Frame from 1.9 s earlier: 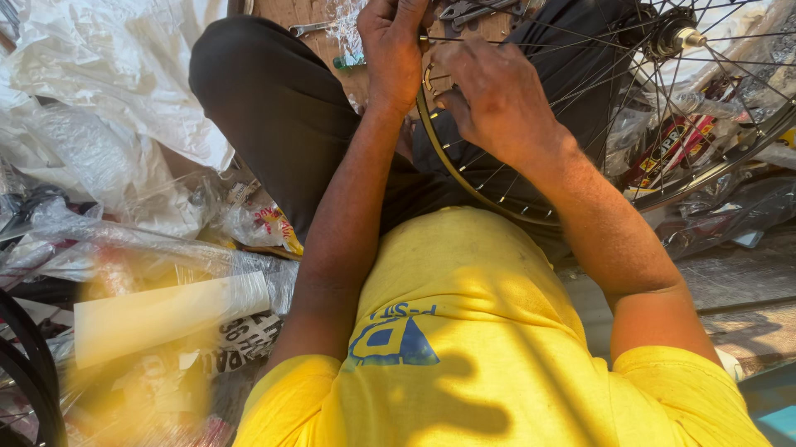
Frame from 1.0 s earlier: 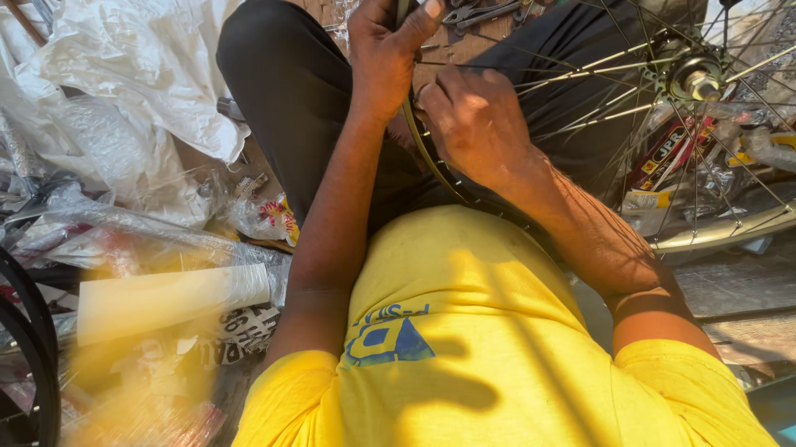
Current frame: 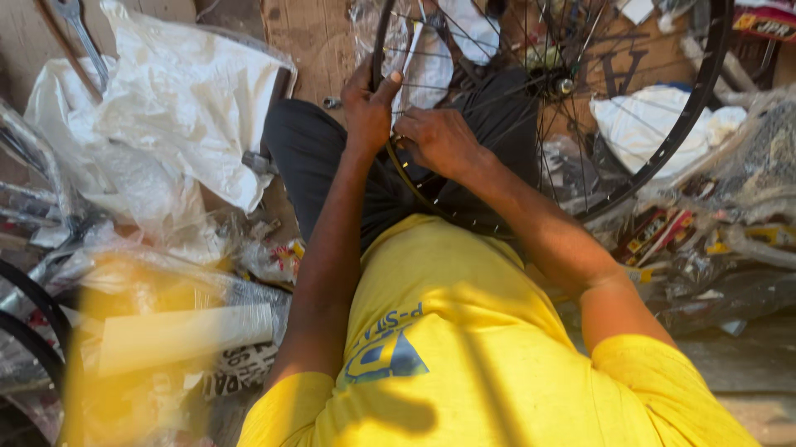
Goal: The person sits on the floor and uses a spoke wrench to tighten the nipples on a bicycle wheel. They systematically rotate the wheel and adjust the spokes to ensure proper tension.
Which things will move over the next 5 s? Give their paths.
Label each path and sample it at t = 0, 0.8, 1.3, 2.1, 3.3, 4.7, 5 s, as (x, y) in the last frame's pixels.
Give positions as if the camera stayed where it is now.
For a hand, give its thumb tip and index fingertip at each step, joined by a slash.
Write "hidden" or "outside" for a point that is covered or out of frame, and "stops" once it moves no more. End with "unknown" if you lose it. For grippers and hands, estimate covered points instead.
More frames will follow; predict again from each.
black spoked bicycle wheel: (551, 77) (520, 55) (521, 55) (502, 15) (512, 111) (520, 114) (520, 115)
small round metal spoke wrench: (400, 139) (393, 101) (402, 113) (372, 101) (391, 155) (397, 185) (398, 162)
left hand: (398, 72)/(388, 57) (340, 299)/(339, 304) (326, 309)/(323, 307) (301, 291)/(288, 269) (377, 82)/(374, 81) (388, 81)/(384, 77) (389, 76)/(382, 73)
right hand: (404, 141)/(405, 131) (400, 108)/(396, 94) (414, 120)/(407, 106) (380, 107)/(377, 94) (405, 163)/(394, 150) (401, 190)/(399, 175) (398, 166)/(396, 156)

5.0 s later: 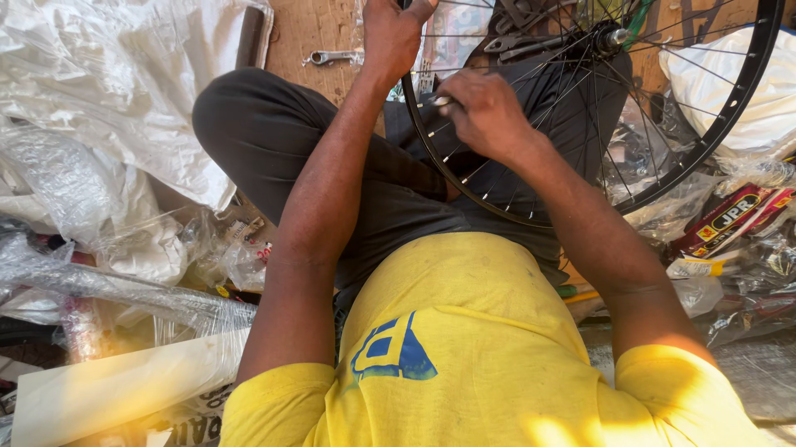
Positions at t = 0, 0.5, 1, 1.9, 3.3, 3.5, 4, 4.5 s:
black spoked bicycle wheel: (595, 40) (594, 31) (638, 63) (632, 47) (623, 38) stops
left hand: outside (434, 1)/outside (459, 1)/outside outside/(436, 14) outside/(438, 12) (453, 4)/(439, 12) (453, 5)/(438, 14) outside/(437, 6)
right hand: (443, 107)/(442, 94) (435, 119)/(437, 98) (452, 118)/(449, 89) (448, 119)/(450, 81) (451, 105)/(453, 93) (448, 121)/(450, 99) stops

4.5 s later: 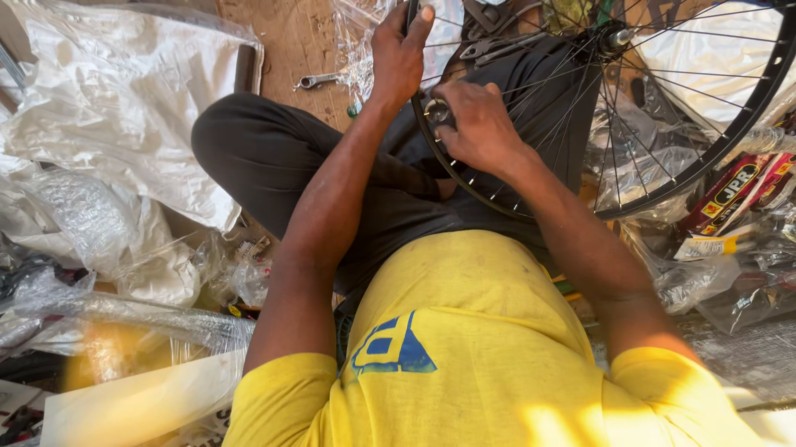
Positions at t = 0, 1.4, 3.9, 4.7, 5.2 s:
black spoked bicycle wheel: (603, 40) (595, 43) (601, 51) (604, 52) (614, 55)
left hand: (428, 10)/(421, 23) (424, 12)/(413, 36) (416, 48)/(418, 40) unknown
right hand: (440, 131)/(439, 103) (436, 116)/(434, 102) (438, 108)/(449, 90) (442, 111)/(440, 102) (458, 118)/(455, 105)

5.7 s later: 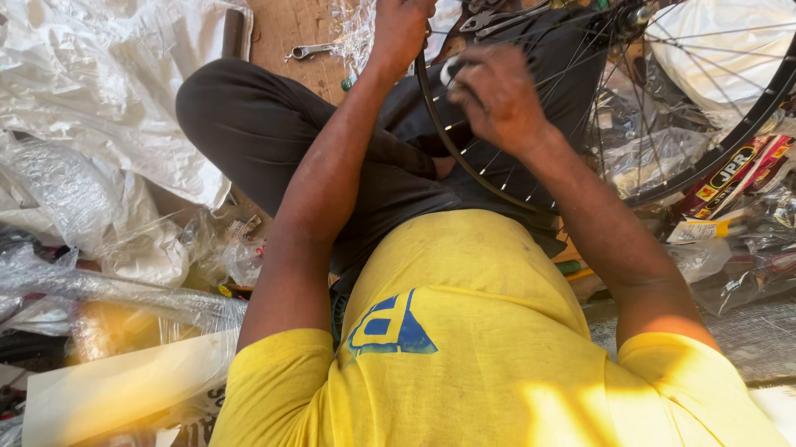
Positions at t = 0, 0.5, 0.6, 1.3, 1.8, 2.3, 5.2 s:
small round metal spoke wrench: (451, 72) (442, 94) (444, 95) (442, 94) (442, 102) stops
left hand: outside/(425, 14) outside/(432, 2) outside outside (445, 2)/outside (440, 6)/outside unknown
right hand: (452, 95)/(461, 80) (451, 106)/(446, 97) (454, 105)/(448, 97) (448, 108)/(446, 94) (449, 115)/(447, 90) (448, 112)/(441, 87) (439, 117)/(437, 82)

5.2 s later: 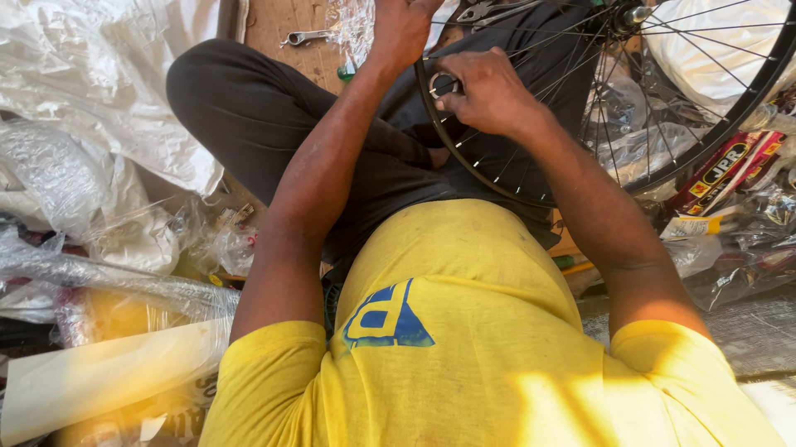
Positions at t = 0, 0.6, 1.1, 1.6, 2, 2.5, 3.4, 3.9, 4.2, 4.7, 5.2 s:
small round metal spoke wrench: (443, 86) (443, 88) (449, 89) (443, 82) (433, 89) (434, 90) (435, 99) (438, 83) (442, 92) stops
right hand: (440, 102)/(439, 66) (444, 92)/(442, 73) (450, 85)/(451, 70) (447, 87)/(448, 68) (444, 104)/(447, 81) (440, 101)/(440, 77) (439, 118)/(443, 98) (439, 96)/(442, 82) (448, 101)/(449, 77) (448, 100)/(446, 69) (451, 93)/(448, 70)

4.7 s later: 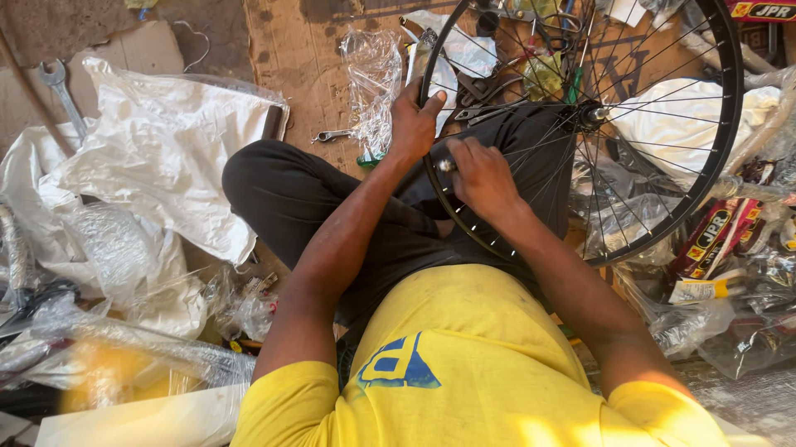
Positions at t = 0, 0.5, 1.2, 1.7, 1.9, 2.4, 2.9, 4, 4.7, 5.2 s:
small round metal spoke wrench: (445, 165) (445, 167) (443, 164) (440, 161) (440, 165) (440, 167) (450, 138) (439, 154) (436, 150) (437, 148)
right hand: (451, 175)/(448, 151) (453, 170)/(450, 152) (451, 178)/(454, 154) (449, 182)/(448, 168) (450, 167)/(445, 151) (441, 177)/(437, 154) (459, 148)/(450, 132) (444, 162)/(442, 146) (438, 154)/(435, 138) (441, 153)/(440, 139)

